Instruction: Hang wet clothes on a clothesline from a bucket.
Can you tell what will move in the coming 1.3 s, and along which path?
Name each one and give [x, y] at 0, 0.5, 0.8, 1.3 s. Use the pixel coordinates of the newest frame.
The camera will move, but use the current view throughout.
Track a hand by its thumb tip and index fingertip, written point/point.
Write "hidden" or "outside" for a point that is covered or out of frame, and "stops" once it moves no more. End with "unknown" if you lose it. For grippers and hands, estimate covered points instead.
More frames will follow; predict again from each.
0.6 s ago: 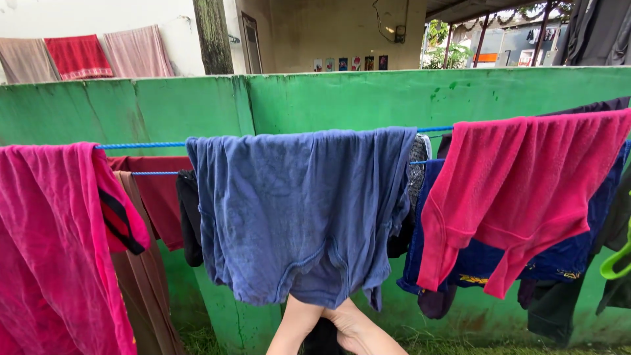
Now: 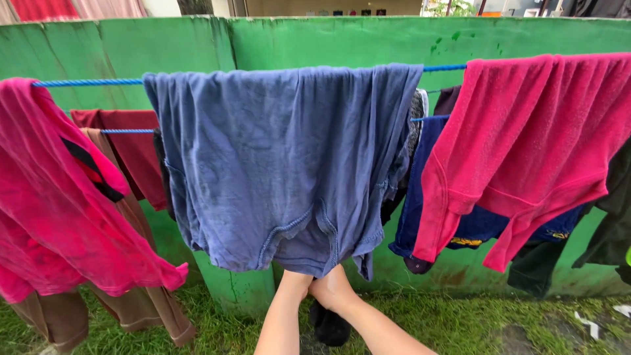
black garment: [329, 323] [319, 320] [321, 306] [314, 269]
left hand: [322, 241]/[310, 227] [318, 225]/[304, 204] [331, 255]/[313, 238] [330, 275]/[332, 292]
right hand: [300, 277]/[298, 257] [299, 258]/[302, 247] [309, 289]/[326, 262] [315, 310]/[321, 301]

